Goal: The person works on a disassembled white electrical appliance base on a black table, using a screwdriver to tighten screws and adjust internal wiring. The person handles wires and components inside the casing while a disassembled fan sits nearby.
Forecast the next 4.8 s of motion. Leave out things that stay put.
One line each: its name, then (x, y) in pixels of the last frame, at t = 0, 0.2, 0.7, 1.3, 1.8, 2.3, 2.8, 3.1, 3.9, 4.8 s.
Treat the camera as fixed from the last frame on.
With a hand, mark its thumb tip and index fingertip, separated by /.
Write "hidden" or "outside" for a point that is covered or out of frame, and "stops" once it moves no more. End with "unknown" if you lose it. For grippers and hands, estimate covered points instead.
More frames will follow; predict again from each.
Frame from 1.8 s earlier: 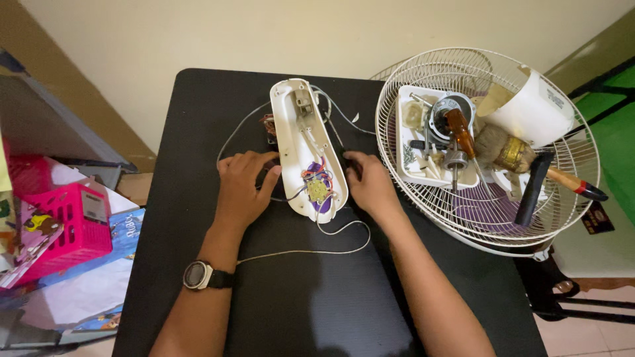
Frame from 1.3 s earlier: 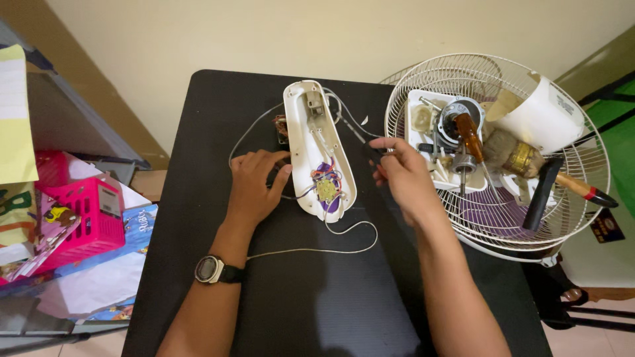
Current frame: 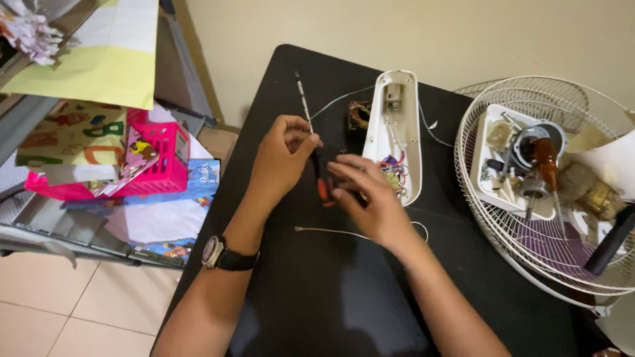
red and black screwdriver: (313, 142) (296, 154) (301, 157) hidden hidden hidden hidden hidden (299, 162) (299, 162)
left hand: (315, 137)/(305, 128) (300, 147)/(293, 137) (309, 158)/(303, 150) (345, 156)/(339, 151) (342, 155)/(343, 149) (332, 148)/(338, 147) (330, 150)/(337, 142) (338, 146)/(340, 138) (329, 161)/(334, 148) (330, 141)/(331, 132)
right hand: (336, 197)/(330, 167) (357, 177)/(350, 156) (381, 165)/(373, 149) (404, 161)/(402, 134) (399, 163)/(400, 134) (400, 165)/(400, 138) (397, 167)/(396, 141) stops

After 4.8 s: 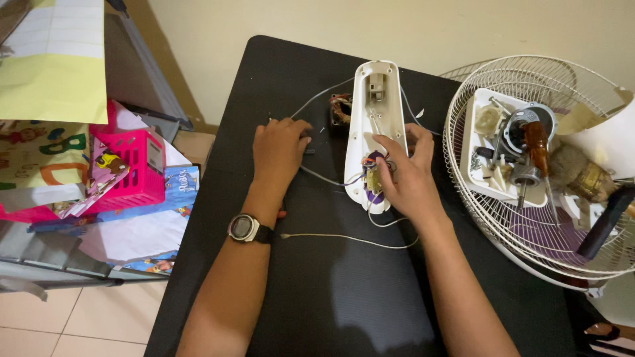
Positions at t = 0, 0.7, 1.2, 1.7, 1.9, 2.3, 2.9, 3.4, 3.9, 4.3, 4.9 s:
white fan base casing with wiring: (375, 136) (374, 137) (373, 140) (374, 139) (373, 137) (374, 135) (374, 136) (394, 139) stops
small metal clamp plate: (310, 152) (309, 150) (364, 128) (384, 120) (383, 119) (383, 114) (392, 115) (400, 115) stops
left hand: (308, 138)/(308, 128) (310, 152)/(309, 149) (358, 128)/(358, 123) (378, 126)/(384, 113) (371, 122)/(381, 113) (374, 118)/(379, 113) (377, 118)/(380, 113) (391, 123)/(394, 116) (388, 120)/(391, 108) stops
right hand: (379, 162)/(375, 137) (377, 163)/(376, 138) (392, 156)/(394, 129) (394, 152)/(402, 117) (393, 152)/(400, 117) (399, 154)/(402, 116) (401, 155)/(403, 118) (418, 152)/(433, 108) (411, 146)/(407, 128) (407, 152)/(393, 125) (399, 149)/(388, 125)

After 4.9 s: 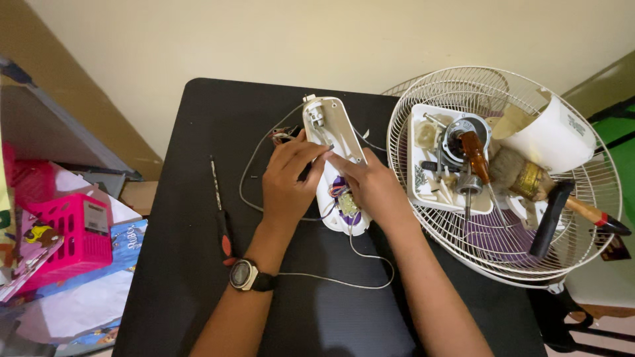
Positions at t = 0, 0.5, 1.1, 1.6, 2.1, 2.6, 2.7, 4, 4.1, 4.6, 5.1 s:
left hand: (325, 154)/(323, 144) (325, 149)/(331, 143) (323, 145)/(327, 141) (323, 144)/(327, 142) (323, 140)/(324, 138) (325, 140)/(327, 138) (322, 140)/(324, 137) (325, 146)/(321, 144) (323, 146)/(321, 144) (326, 147)/(321, 145) (311, 151)/(321, 129)

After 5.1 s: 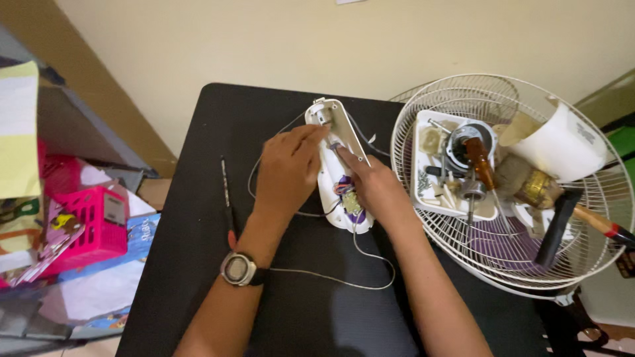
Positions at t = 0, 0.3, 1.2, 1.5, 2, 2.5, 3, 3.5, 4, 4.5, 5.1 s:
left hand: (315, 150)/(325, 130) (279, 162)/(283, 145) (273, 164)/(275, 156) (322, 164)/(322, 146) (318, 156)/(326, 139) (322, 146)/(321, 134) (312, 155)/(308, 137) (319, 159)/(314, 144) (340, 170)/(329, 148) (336, 187)/(336, 175) (338, 190)/(335, 179)
right hand: (354, 176)/(340, 147) (354, 175)/(339, 148) (352, 177)/(333, 149) (355, 176)/(337, 148) (358, 181)/(337, 147) (356, 184)/(335, 146) (356, 186)/(329, 152) (350, 172)/(337, 152) (346, 174)/(348, 161) (365, 187)/(367, 180) (364, 188)/(365, 185)

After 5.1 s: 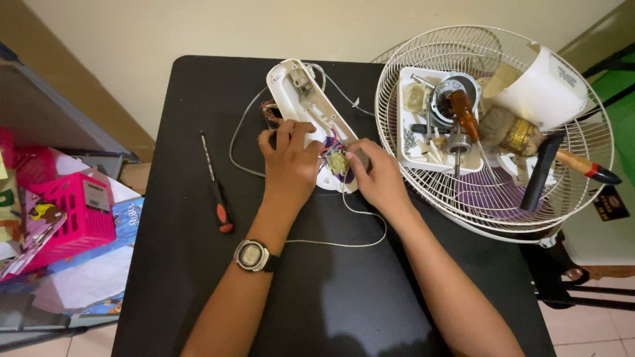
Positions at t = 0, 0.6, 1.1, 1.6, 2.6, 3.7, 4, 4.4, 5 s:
left hand: (323, 159)/(319, 148) (324, 149)/(328, 141) (326, 145)/(323, 143) (319, 139)/(315, 137) (320, 145)/(314, 141) (307, 97)/(307, 94) (307, 94)/(304, 86) (314, 98)/(306, 95) (322, 96)/(316, 87)
right hand: (349, 154)/(350, 152) (350, 150)/(354, 146) (352, 149)/(354, 147) (352, 151)/(355, 150) (347, 156)/(350, 154) (344, 120)/(345, 114) (335, 105)/(336, 103) (337, 107)/(338, 103) (349, 102)/(347, 94)

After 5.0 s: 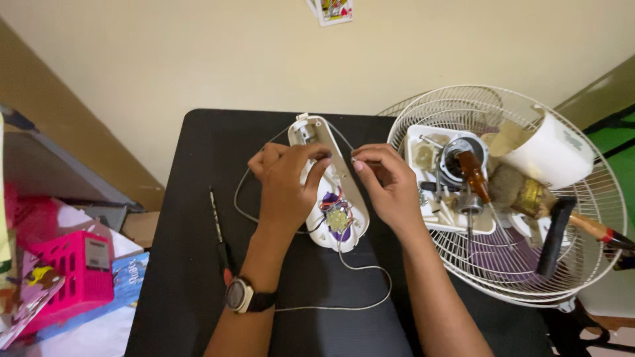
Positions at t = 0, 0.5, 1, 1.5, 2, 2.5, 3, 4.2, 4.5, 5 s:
small metal clamp plate: (326, 157) (356, 163) (357, 165) (359, 165) (362, 162) (365, 161) (366, 163) (362, 163) (365, 169) (359, 171)
left hand: (331, 161)/(325, 153) (349, 163)/(348, 155) (351, 169)/(352, 158) (354, 170)/(353, 162) (359, 166)/(354, 155) (356, 164)/(350, 156) (361, 169)/(355, 161) (359, 169)/(354, 159) (362, 175)/(358, 162) (359, 175)/(352, 166)
right hand: (356, 165)/(355, 158) (362, 170)/(362, 162) (361, 170)/(363, 161) (363, 171)/(365, 162) (365, 169)/(367, 156) (370, 169)/(374, 156) (373, 170)/(375, 157) (366, 171)/(368, 158) (371, 170)/(379, 147) (361, 176)/(364, 163)

